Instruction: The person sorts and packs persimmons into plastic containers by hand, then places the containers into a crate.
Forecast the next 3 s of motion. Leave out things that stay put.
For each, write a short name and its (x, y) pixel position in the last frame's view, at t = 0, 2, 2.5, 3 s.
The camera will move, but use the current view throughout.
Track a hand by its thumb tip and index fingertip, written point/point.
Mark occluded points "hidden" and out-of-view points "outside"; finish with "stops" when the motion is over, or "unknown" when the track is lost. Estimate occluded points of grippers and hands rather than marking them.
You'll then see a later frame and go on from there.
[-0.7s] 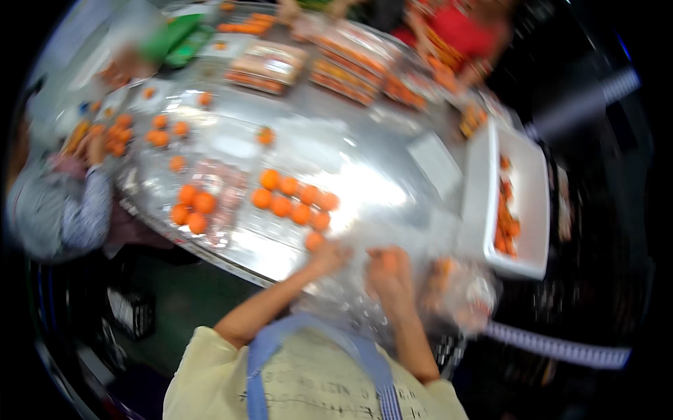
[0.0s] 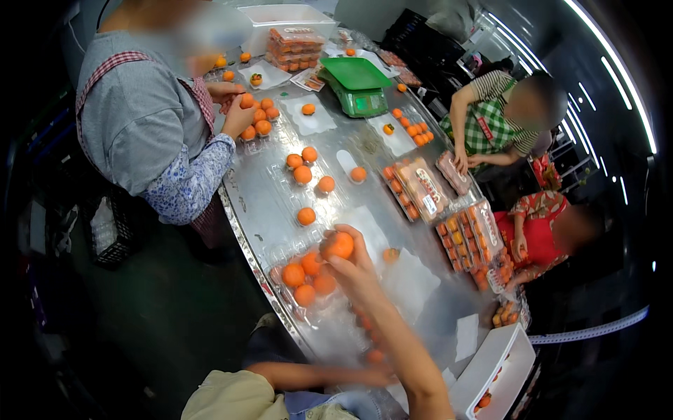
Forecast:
orange persimmon: (338, 246) (345, 287) (491, 412) hidden
clear plastic clamshell container: hidden (394, 377) (396, 374) (412, 408)
left hand: (395, 385)/(401, 375) (373, 366)/(384, 356) (383, 367)/(385, 360) (423, 386)/(429, 377)
right hand: (332, 260)/(335, 230) (342, 286)/(331, 277) (483, 413)/(494, 410) outside

